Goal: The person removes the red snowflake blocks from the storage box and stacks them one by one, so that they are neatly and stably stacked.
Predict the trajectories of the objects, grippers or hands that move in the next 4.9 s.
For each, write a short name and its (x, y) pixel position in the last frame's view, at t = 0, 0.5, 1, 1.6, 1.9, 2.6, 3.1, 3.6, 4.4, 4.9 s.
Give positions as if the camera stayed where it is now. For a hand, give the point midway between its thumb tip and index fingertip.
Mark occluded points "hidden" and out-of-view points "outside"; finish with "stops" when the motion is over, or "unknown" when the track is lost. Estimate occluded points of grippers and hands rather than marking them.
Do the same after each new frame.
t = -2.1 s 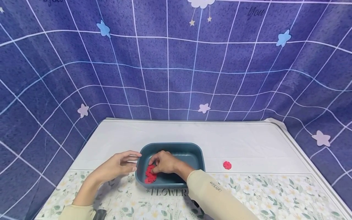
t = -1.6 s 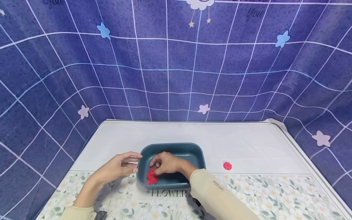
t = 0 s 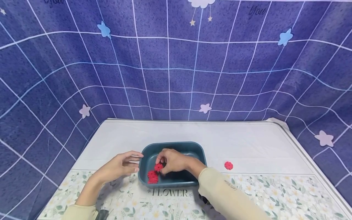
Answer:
red snowflake block: (158, 167) (170, 156) (187, 149) (209, 150) (220, 154) (229, 163) stops
right hand: (156, 169) (168, 157) (184, 151) (207, 152) (218, 156) (226, 167) (226, 167) (225, 167) (225, 165) (205, 145)

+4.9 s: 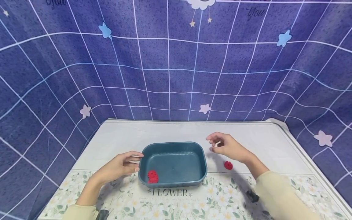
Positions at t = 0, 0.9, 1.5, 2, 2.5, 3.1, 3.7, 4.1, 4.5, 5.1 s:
red snowflake block: (152, 175) (152, 175) (152, 175) (152, 175) (152, 174) (153, 173) (155, 171) (161, 166) (168, 163) (184, 154)
right hand: (205, 145) (158, 157) (149, 166) (148, 173) (148, 174) (149, 176) (151, 173) (156, 170) (163, 165) (179, 156)

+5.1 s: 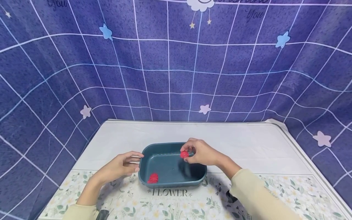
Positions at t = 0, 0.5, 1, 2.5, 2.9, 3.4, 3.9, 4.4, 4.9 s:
red snowflake block: (184, 155) (200, 148) (216, 150) (228, 164) stops
right hand: (179, 156) (195, 149) (211, 152) (223, 166) (223, 166) (223, 166) (223, 167) (223, 162) (208, 146)

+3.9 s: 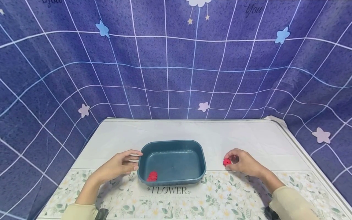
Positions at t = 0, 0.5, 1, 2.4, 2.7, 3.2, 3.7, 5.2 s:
red snowflake block: (153, 175) (153, 175) (153, 175) (153, 175) (153, 175) (153, 175) (154, 175) (167, 160)
right hand: (222, 164) (222, 160) (208, 144) (151, 166) (149, 170) (151, 174) (150, 177) (163, 162)

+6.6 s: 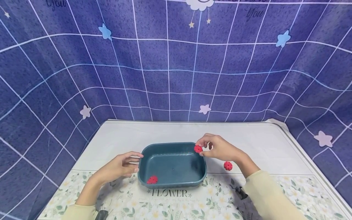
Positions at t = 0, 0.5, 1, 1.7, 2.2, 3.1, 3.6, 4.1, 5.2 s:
red snowflake block: (198, 149) (216, 147) (227, 156) (229, 163) stops
right hand: (194, 150) (213, 150) (224, 158) (225, 166) (225, 167) (224, 166) (218, 152) (184, 150) (153, 171)

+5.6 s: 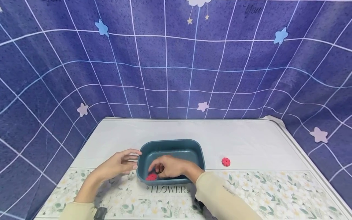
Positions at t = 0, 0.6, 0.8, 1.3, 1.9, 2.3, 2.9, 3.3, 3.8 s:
red snowflake block: (152, 177) (153, 176) (152, 177) (154, 175) (160, 167) (166, 162) (179, 159) (189, 155) (200, 154)
right hand: (150, 175) (149, 176) (149, 177) (150, 176) (156, 168) (163, 163) (175, 160) (184, 157) (196, 156)

